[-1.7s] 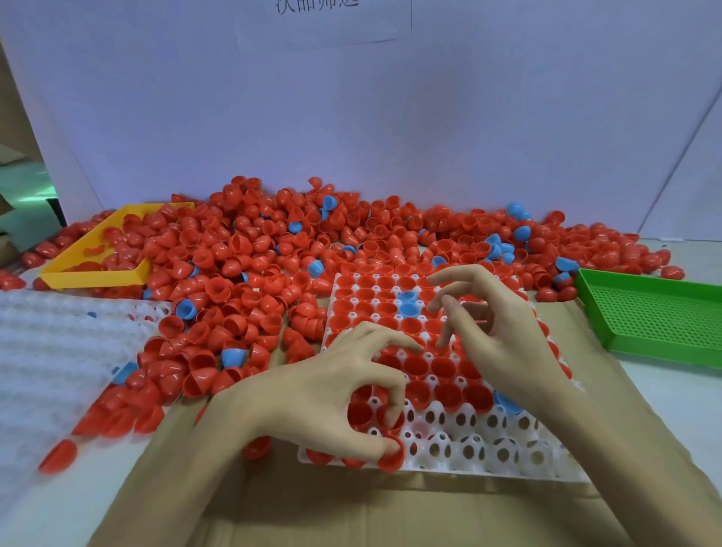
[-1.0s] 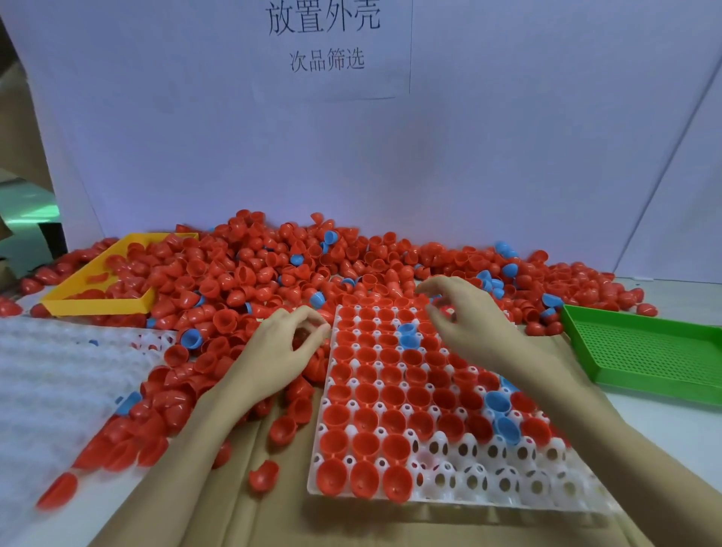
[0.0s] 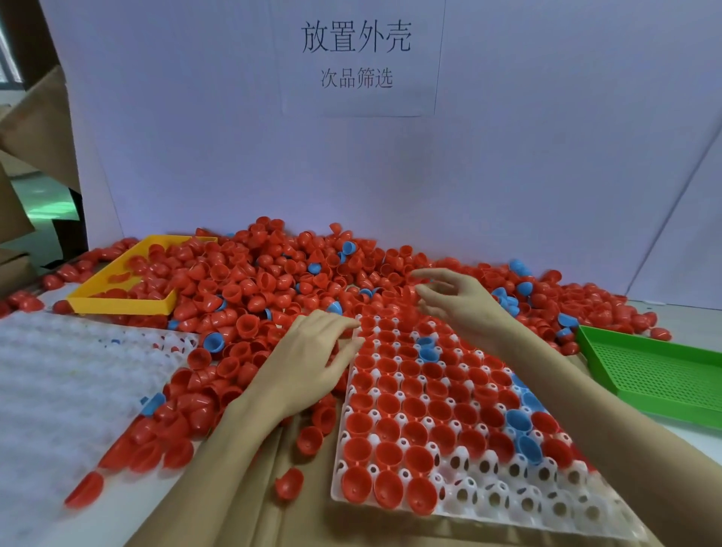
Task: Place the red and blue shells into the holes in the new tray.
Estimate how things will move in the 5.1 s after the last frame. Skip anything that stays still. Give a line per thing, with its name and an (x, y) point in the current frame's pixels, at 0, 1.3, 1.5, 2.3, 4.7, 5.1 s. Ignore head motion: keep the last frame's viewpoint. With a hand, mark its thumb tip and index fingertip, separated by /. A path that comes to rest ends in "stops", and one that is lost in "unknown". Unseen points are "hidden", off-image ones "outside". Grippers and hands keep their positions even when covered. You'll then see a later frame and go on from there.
red hinged plastic shell: (413, 293) (430, 353) (428, 354) (413, 363) (455, 482) (455, 482)
left hand: (361, 337)/(361, 320) (423, 360)/(416, 328) (418, 361)/(413, 347) (412, 373)/(406, 361) unknown
right hand: (417, 289)/(410, 275) (437, 378)/(434, 341) (437, 374)/(435, 338) (438, 378)/(421, 359) (452, 396)/(451, 415) (453, 391)/(451, 412)

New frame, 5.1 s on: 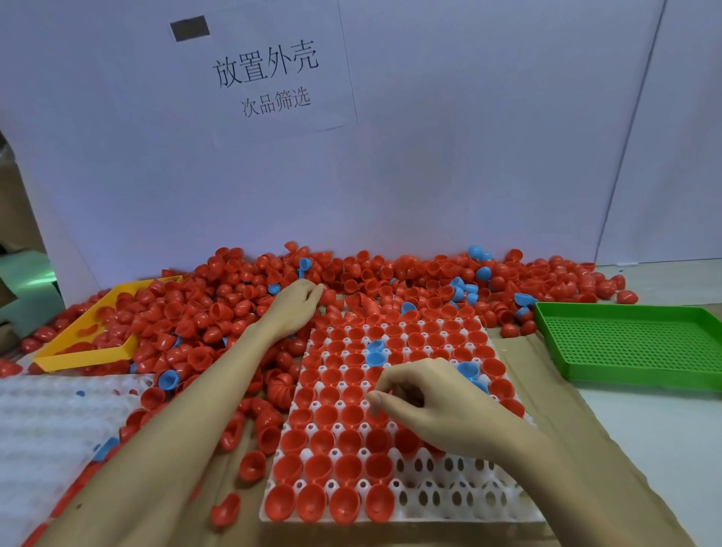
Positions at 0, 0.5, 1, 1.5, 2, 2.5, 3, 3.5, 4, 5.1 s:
blue hinged plastic shell: hidden (339, 310) (376, 367) (372, 358) (366, 367) (383, 367) (421, 469) (410, 487) stops
left hand: (319, 283)/(317, 308) (351, 321)/(337, 285) (356, 352)/(358, 341) (329, 344)/(331, 327) (366, 386)/(364, 337) (335, 363)/(341, 345) (341, 378)/(345, 369) (336, 373)/(341, 370) (303, 345)/(308, 346) (346, 320)/(337, 323)
right hand: (372, 393)/(377, 415) (394, 358)/(384, 346) (380, 359)/(375, 334) (381, 357)/(380, 346) (367, 372)/(358, 358) (387, 368)/(372, 367) (423, 468)/(414, 465) (400, 487)/(403, 476) (399, 442)/(409, 442) (415, 329)/(411, 342)

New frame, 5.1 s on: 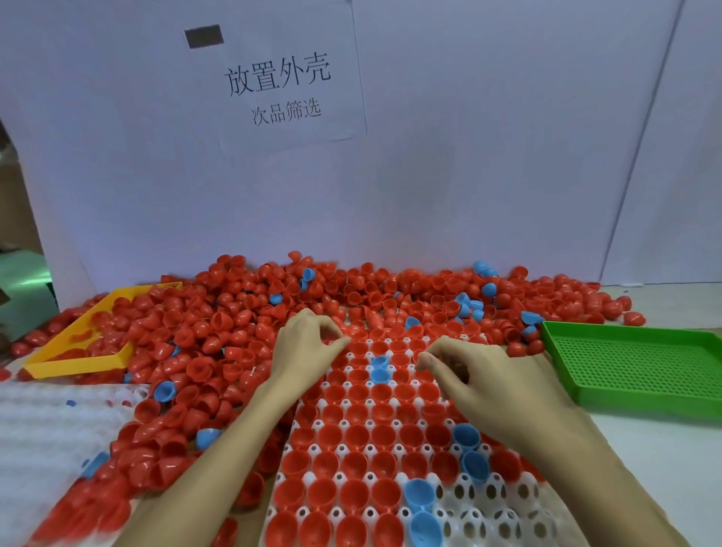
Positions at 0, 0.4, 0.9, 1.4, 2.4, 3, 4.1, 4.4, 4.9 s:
red hinged plastic shell: hidden (389, 374) (378, 378) (375, 389) (457, 520) (460, 510) stops
red hinged plastic shell: hidden hidden hidden hidden hidden hidden hidden (323, 284) (393, 368)
left hand: (351, 334)/(341, 337) (376, 400)/(378, 395) (371, 396)/(353, 341) (366, 391)/(365, 355) (322, 376)/(327, 374) (313, 370)/(319, 369) (332, 308)/(340, 306) (327, 291)/(333, 285) (391, 391)/(392, 382)
right hand: (427, 348)/(421, 361) (407, 378)/(399, 312) (382, 392)/(375, 358) (395, 393)/(376, 380) (438, 497)/(447, 494) (453, 347)/(448, 352) (462, 342)/(452, 350) (458, 345)/(448, 350) (395, 393)/(395, 358)

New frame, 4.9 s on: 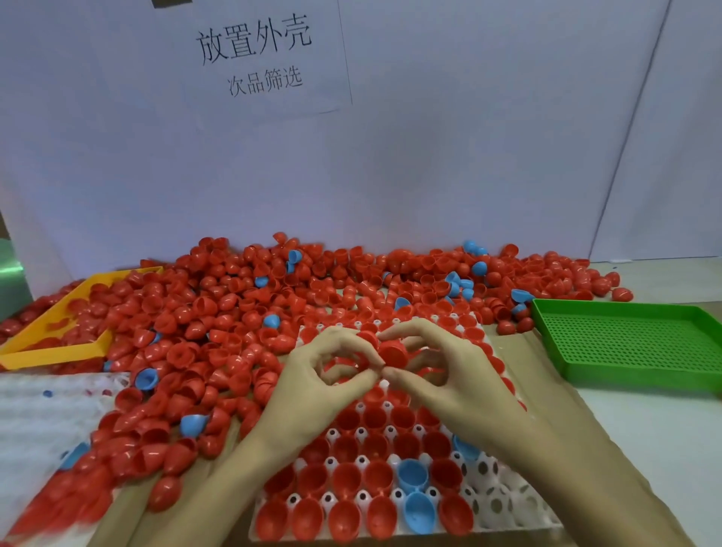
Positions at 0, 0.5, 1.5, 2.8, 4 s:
red hinged plastic shell: (380, 350) (384, 359) (378, 373) (483, 481) (482, 492)
red hinged plastic shell: hidden hidden hidden (276, 351) (354, 355)
left hand: (379, 373)/(380, 365) (369, 361)/(342, 354) (385, 388)/(381, 358) (283, 369)/(279, 339) (326, 345)/(350, 341)
right hand: (383, 375)/(382, 340) (386, 376)/(397, 349) (393, 365)/(388, 360) (487, 481)/(481, 473) (392, 364)/(373, 324)

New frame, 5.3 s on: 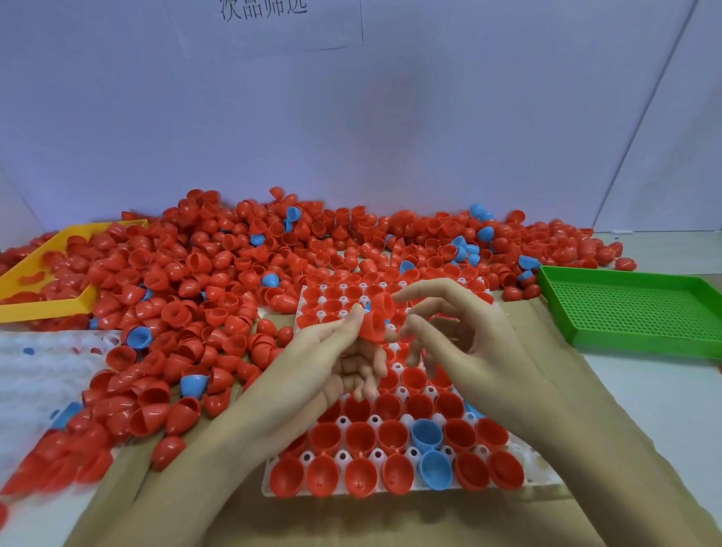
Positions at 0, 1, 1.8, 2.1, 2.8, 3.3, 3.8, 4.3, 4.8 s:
red hinged plastic shell: (378, 317) (530, 421) (539, 454) stops
red hinged plastic shell: hidden hidden hidden hidden hidden hidden (269, 265) (361, 305) (388, 340)
left hand: (364, 302)/(397, 338) (316, 280)/(345, 328) (273, 276)/(284, 295) (252, 316)/(258, 296) (223, 272)/(217, 255) (257, 260)/(255, 242) (260, 270)/(272, 254) (374, 328)/(364, 308) (381, 363)/(377, 321)
right hand: (411, 321)/(399, 303) (540, 426)/(524, 418) (495, 367)/(483, 377) (428, 305)/(414, 282) (451, 309)/(434, 277) (449, 317)/(426, 292) (452, 314)/(428, 292) (427, 337)/(407, 301) (409, 356)/(393, 323)

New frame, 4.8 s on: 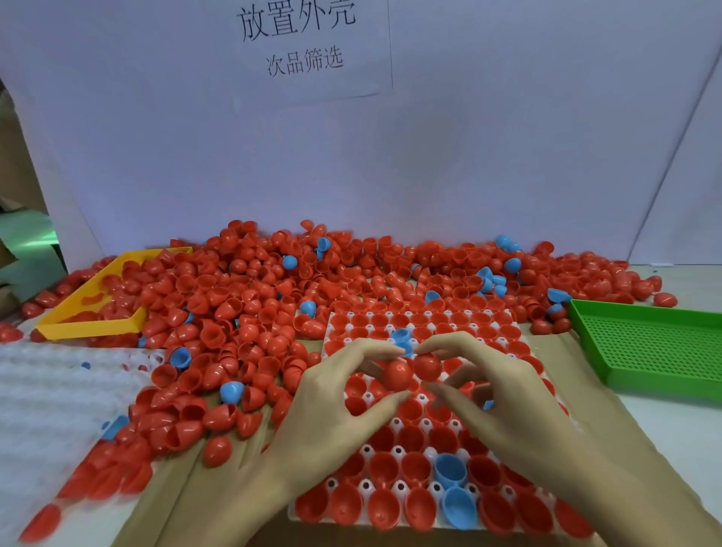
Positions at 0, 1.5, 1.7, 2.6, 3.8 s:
red hinged plastic shell: (412, 371) (420, 379) (461, 375) (594, 491) (602, 496)
left hand: (405, 394)/(402, 353) (417, 409)/(416, 374) (358, 349)/(368, 356) (326, 348)/(328, 362) (322, 355)/(314, 389)
right hand: (433, 388)/(417, 355) (431, 389)/(425, 377) (465, 371)/(461, 362) (594, 487)/(589, 487) (520, 343)/(512, 341)

